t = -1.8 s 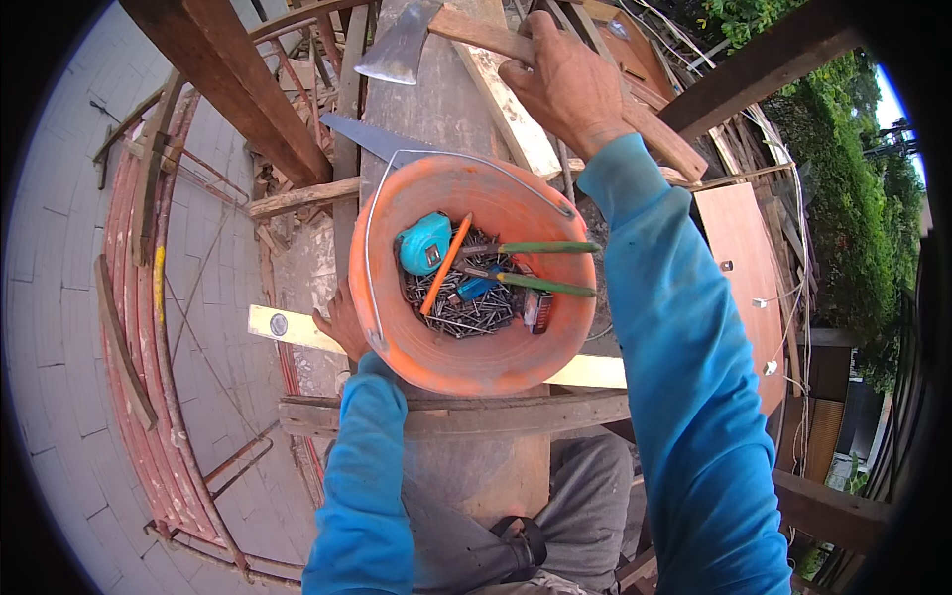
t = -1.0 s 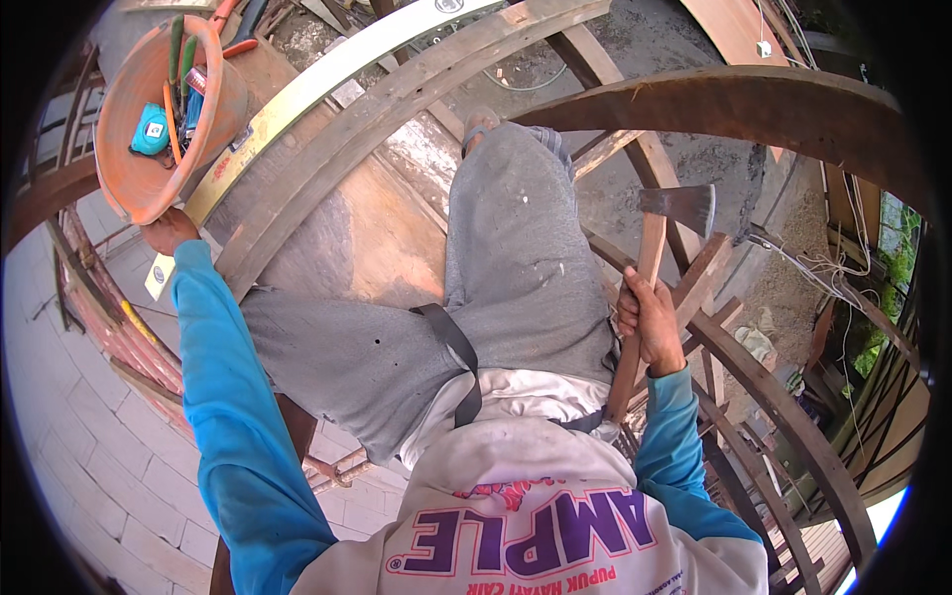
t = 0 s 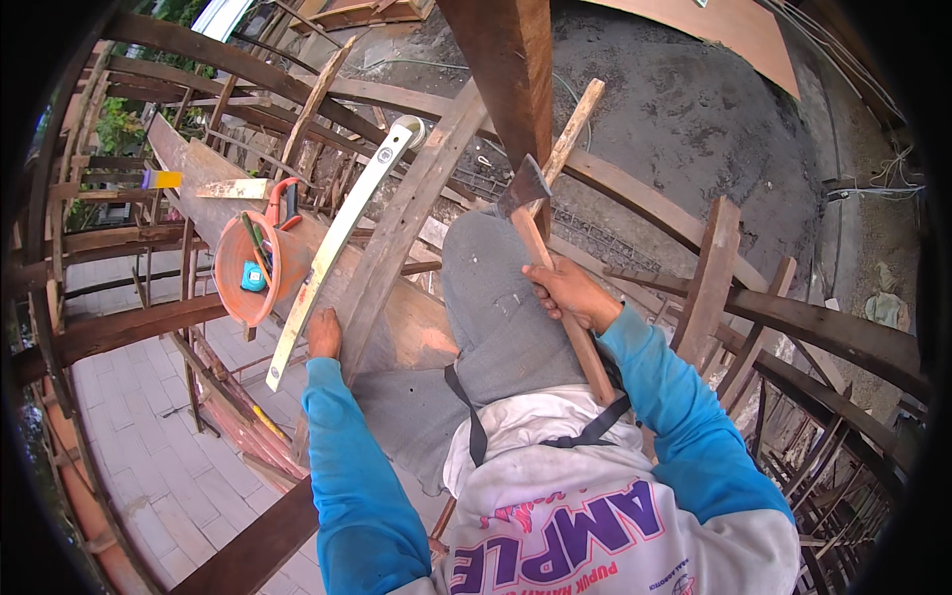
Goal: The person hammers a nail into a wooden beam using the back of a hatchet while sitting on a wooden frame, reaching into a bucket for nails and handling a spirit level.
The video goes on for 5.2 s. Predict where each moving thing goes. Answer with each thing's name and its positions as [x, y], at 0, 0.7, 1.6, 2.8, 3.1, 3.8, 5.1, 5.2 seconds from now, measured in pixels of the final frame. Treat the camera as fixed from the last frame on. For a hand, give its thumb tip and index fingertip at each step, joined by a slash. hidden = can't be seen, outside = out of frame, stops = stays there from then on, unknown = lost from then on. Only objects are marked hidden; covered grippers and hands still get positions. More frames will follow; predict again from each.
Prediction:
hatchet with wooden handle: [544, 260] [414, 252] [359, 481] hidden hidden [55, 369] [147, 119] [156, 119]
grey-brown wooden beam: [387, 250] [359, 280] [401, 453] hidden hidden hidden hidden hidden
left hand: [329, 307]/[327, 311] [270, 296]/[259, 306] outside unknown
right hand: [527, 268]/[534, 281] [411, 207]/[399, 216] [332, 551]/[316, 529] unknown

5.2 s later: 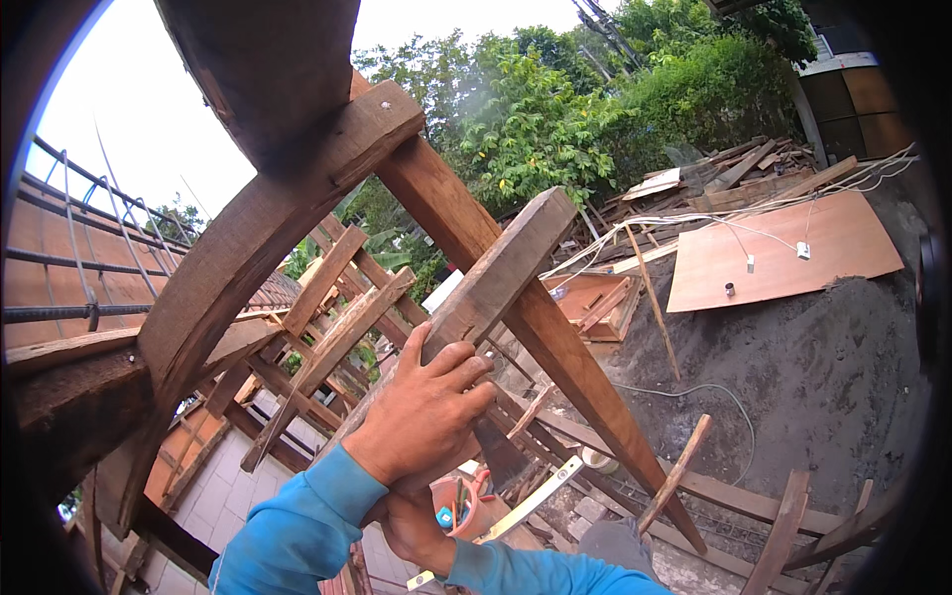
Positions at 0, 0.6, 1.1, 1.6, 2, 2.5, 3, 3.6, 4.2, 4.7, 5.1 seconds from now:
hatchet with wooden handle: [488, 446] [481, 444] [484, 437] [485, 437] [486, 445] [485, 448] [412, 452] [409, 453] [513, 457] [584, 348] [621, 357]
grey-brown wooden beam: [439, 339] [433, 333] [436, 324] [432, 324] [434, 324] [429, 320] [454, 326] [456, 331] [459, 335] [449, 345] [451, 337]
small metal nail: hidden hidden [483, 340] [482, 341] [485, 342] [510, 304] [534, 266] [541, 257] [543, 258] hidden hidden
left hand: [478, 418]/[486, 395] [469, 403]/[478, 386] [464, 402]/[477, 381] [467, 400]/[481, 376] [472, 395]/[482, 379] [505, 367]/[520, 346] [528, 269]/[532, 263] [532, 261]/[538, 251] stops
right hand: [371, 494]/[366, 466] [357, 486]/[359, 460] [357, 486]/[356, 461] [362, 484]/[361, 458] [363, 488]/[365, 460] [356, 479]/[354, 464] [342, 470]/[331, 470] [344, 464]/[338, 469] [463, 454]/[455, 463] [567, 371]/[561, 369] [573, 368]/[563, 364]

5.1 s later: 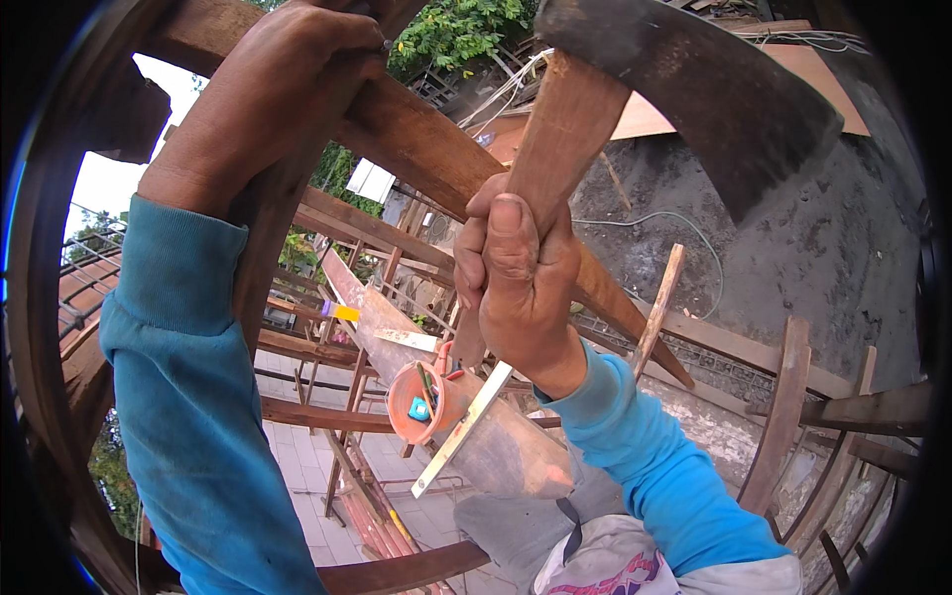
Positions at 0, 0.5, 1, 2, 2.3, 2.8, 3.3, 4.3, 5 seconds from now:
hatchet with wooden handle: [547, 171] [506, 150] [400, 342] [290, 383] [304, 394] [393, 313] [628, 165] [741, 289] [488, 345]
grey-brown wooden beam: [268, 223] [262, 234] [280, 202] [217, 327] [232, 303] [255, 272] [259, 268] [263, 280] [267, 321]
left hand: [363, 64]/[363, 55] [358, 70]/[356, 55] [333, 29]/outside [291, 507]/[201, 513] [316, 535]/[192, 510] [269, 518]/[208, 494] [270, 518]/[205, 489] [273, 516]/[208, 485] [254, 507]/[191, 474]
right hand: [463, 207]/[454, 205] [463, 195]/[459, 199] [343, 388]/[357, 388] [224, 445]/[254, 423] [237, 447]/[271, 434] [379, 347]/[369, 355] [561, 212]/[545, 189] [794, 280]/[729, 258] [478, 361]/[469, 382]

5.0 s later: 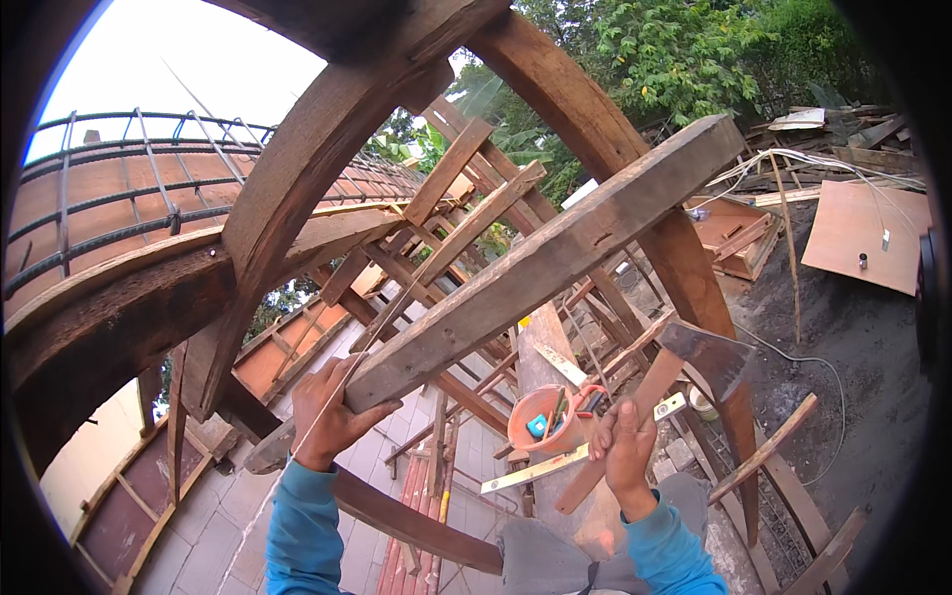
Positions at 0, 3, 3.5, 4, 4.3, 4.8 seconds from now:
hatchet with wooden handle: [647, 394] [627, 467] [623, 375] [628, 337] [629, 322] [640, 316]
grey-brown wooden beam: [503, 290] hidden [471, 319] [492, 297] [482, 290] [476, 293]
right hand: [634, 401]/[617, 414] [600, 478]/[605, 484] [601, 379]/[594, 385] [617, 332]/[603, 349] [617, 321]/[604, 339] [626, 322]/[616, 338]

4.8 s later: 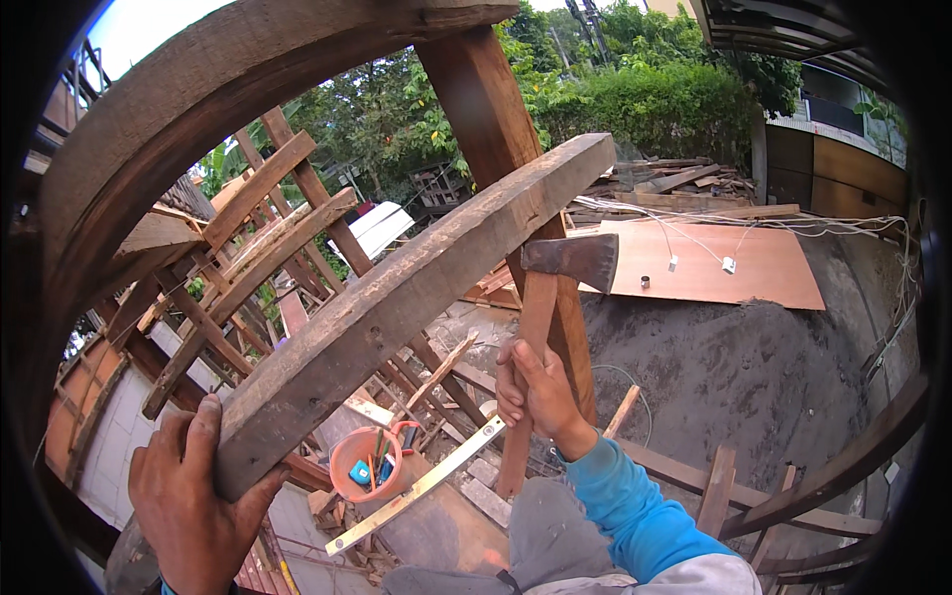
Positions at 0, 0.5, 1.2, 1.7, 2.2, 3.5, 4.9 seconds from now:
hatchet with wooden handle: [531, 335] [529, 333] [540, 336] [539, 333] hidden [546, 338] [553, 338]
grey-brown wooden beam: [372, 320] [372, 315] [344, 350] [342, 349] [341, 342] [256, 442] [267, 452]
left hand: [278, 487]/[205, 405] [275, 494]/[198, 412] [285, 488]/[208, 407] [289, 489]/[208, 409] [286, 487]/[206, 404] [296, 480]/[228, 408] [309, 487]/[244, 414]

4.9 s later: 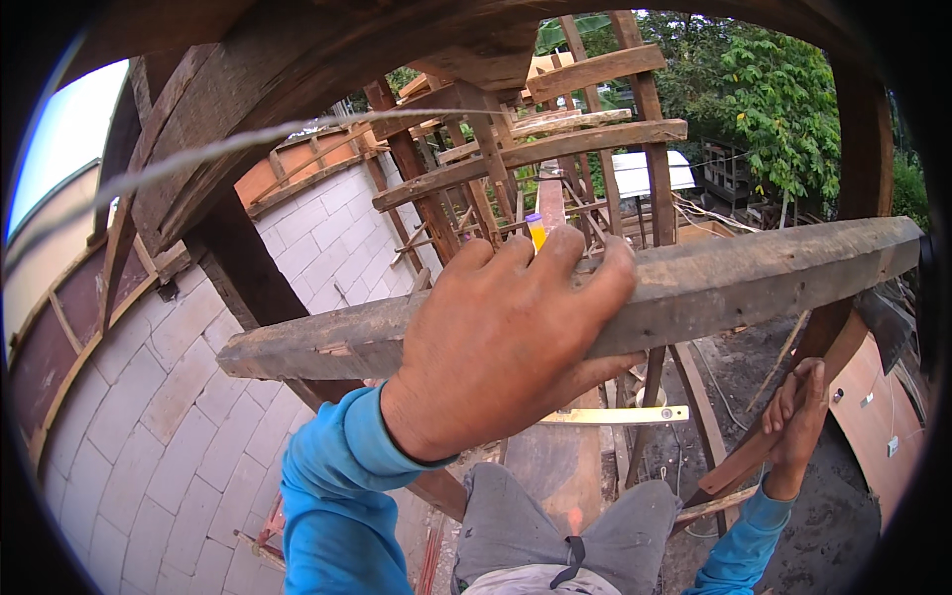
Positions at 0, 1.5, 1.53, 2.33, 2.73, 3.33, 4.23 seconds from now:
hatchet with wooden handle: [815, 379] [822, 373] [819, 372] [825, 410] [570, 444] [573, 405] [835, 411]
grey-brown wooden beam: [602, 305] [664, 295] [670, 293] [696, 278] [604, 305] [596, 307] [738, 258]
left hand: [608, 363]/[615, 255] [598, 364]/[606, 253] [594, 363]/[603, 252] [588, 368]/[584, 254] [601, 360]/[607, 251] [598, 357]/[607, 251] [567, 354]/[574, 241]
right hand: [825, 361]/[799, 370] [823, 365]/[798, 375] [818, 365]/[794, 375] [816, 410]/[793, 406] [588, 455]/[582, 429] [551, 415]/[549, 389] [832, 416]/[809, 394]

